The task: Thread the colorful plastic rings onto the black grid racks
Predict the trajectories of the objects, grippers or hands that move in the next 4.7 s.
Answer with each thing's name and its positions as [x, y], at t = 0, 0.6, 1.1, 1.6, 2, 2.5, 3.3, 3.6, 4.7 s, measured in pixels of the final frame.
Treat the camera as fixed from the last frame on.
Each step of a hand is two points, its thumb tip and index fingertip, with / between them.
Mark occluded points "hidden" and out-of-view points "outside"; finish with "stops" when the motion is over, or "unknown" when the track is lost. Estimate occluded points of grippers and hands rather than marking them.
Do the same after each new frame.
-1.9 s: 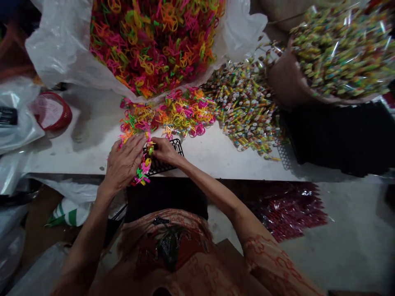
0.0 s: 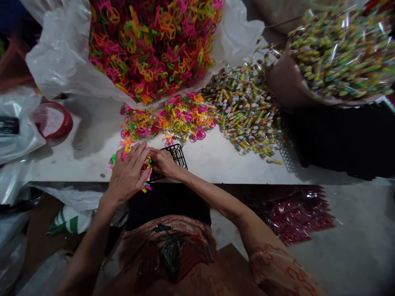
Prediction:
lime and pink plastic ring toy: [146, 152] [146, 144] [143, 152] [144, 159] [150, 162] [161, 168] [152, 151] [150, 154] hidden
left hand: [149, 167]/[151, 145] [143, 152]/[141, 147] [147, 160]/[138, 156] [151, 167]/[143, 161] [154, 170]/[146, 163] [158, 168]/[155, 165] [146, 168]/[148, 159] [147, 168]/[148, 158] [146, 164]/[153, 152]
right hand: [149, 162]/[144, 159] [150, 157]/[149, 156] [157, 162]/[151, 161] [158, 166]/[151, 168] [161, 176]/[154, 177] [165, 178]/[165, 177] [151, 155]/[152, 155] [149, 157]/[153, 158] [149, 159]/[143, 154]

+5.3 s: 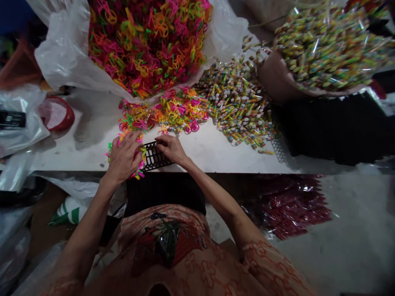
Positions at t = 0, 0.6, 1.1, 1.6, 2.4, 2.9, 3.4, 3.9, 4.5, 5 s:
yellow and green plastic ring toy: hidden hidden hidden [183, 128] [192, 137] [192, 135] [175, 146] [151, 155] [157, 148] [155, 146]
left hand: [141, 151]/[145, 147] [139, 150]/[147, 148] [139, 151]/[147, 150] [140, 149]/[147, 149] [144, 150]/[151, 140] [138, 154]/[145, 142] [141, 156]/[148, 145] [140, 156]/[148, 144] [151, 151]/[156, 146] [158, 145]/[154, 143]
right hand: [158, 146]/[151, 142] [143, 157]/[144, 154] [142, 157]/[140, 155] [185, 132]/[186, 129] [204, 138]/[201, 137] [194, 144]/[194, 145] [178, 153]/[177, 150] [150, 164]/[151, 160] [154, 156]/[156, 152] [161, 153]/[161, 145]

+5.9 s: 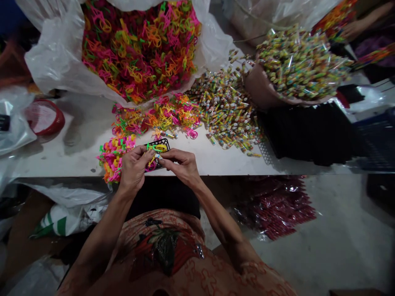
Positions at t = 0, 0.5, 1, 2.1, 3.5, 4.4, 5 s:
yellow and green plastic ring toy: [156, 152] [158, 148] [159, 153] [151, 162] [140, 171] hidden hidden
yellow and pink plastic ring toy: hidden hidden hidden hidden hidden [195, 109] [157, 140]
left hand: [158, 149]/[151, 153] [161, 146]/[154, 150] [162, 151]/[154, 154] [135, 159]/[143, 152] [138, 161]/[143, 148] [136, 163]/[145, 157] [138, 161]/[144, 150]
right hand: [157, 160]/[155, 158] [161, 154]/[160, 153] [165, 157]/[164, 155] [144, 164]/[148, 165] [144, 171]/[139, 169] [198, 118]/[192, 118] [162, 148]/[161, 148]

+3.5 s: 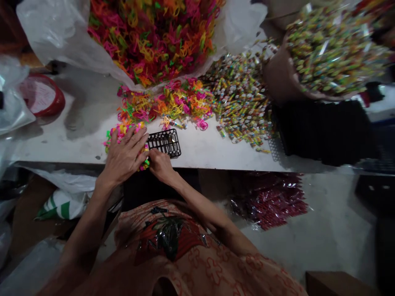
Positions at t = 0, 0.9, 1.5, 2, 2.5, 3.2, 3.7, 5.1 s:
yellow and pink plastic ring toy: hidden [208, 98] [166, 130] [161, 134] [153, 142] [156, 136] [160, 132] hidden
left hand: [147, 152]/[152, 139] [144, 154]/[154, 148] [147, 152]/[153, 141] [150, 128]/[150, 120] [153, 131]/[149, 145] [150, 131]/[148, 126] [140, 136]/[144, 129] [146, 140]/[152, 133]
right hand: [151, 162]/[145, 160] [210, 108]/[204, 108] [170, 139]/[170, 139] [168, 139]/[165, 138] [161, 145]/[157, 141] [158, 143]/[156, 142] [157, 138]/[156, 138] [210, 103]/[203, 103]

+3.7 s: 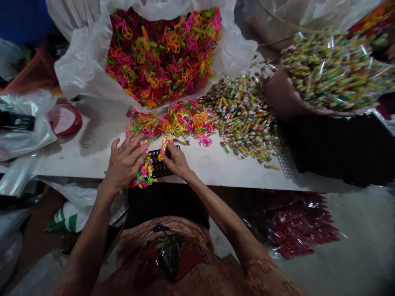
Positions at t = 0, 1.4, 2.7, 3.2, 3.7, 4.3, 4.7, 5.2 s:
orange and green plastic ring toy: hidden [216, 117] [158, 171] [151, 177] [146, 180] stops
yellow and blue plastic ring toy: hidden hidden hidden hidden [174, 141] [171, 145] [169, 145] [158, 151]
left hand: [144, 154]/[148, 147] [149, 158]/[155, 150] [148, 159]/[154, 153] [154, 165]/[155, 153] [151, 168]/[153, 155] stops
right hand: [160, 154]/[159, 154] [211, 121]/[205, 120] [155, 175]/[154, 177] [155, 178]/[151, 176] [179, 141]/[179, 142] [182, 151]/[179, 151] [178, 146]/[175, 147] [153, 158]/[152, 159]

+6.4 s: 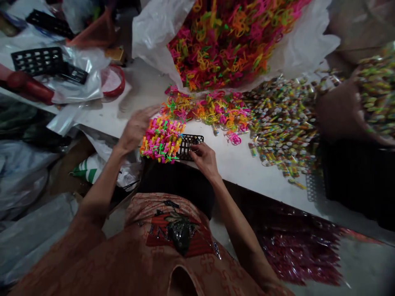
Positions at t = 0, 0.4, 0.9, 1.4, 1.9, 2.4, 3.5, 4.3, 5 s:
black grid rack: [179, 146] [176, 146] [178, 143] [177, 143] [178, 143] [180, 141] [187, 139] stops
yellow and magenta plastic ring toy: hidden hidden hidden hidden hidden hidden hidden [229, 102] [198, 133]
left hand: [148, 120]/[159, 112] [159, 150]/[164, 135] [169, 158]/[175, 143] [167, 155]/[174, 144] [170, 156]/[176, 146] [173, 156]/[184, 149] [183, 138]/[189, 123] stops
right hand: [190, 151]/[187, 148] [170, 166]/[173, 157] [171, 162]/[176, 155] [168, 158]/[173, 151] [170, 161]/[177, 148] [172, 162]/[173, 151] [228, 136]/[226, 131] [230, 110]/[225, 109] [200, 139]/[201, 131]

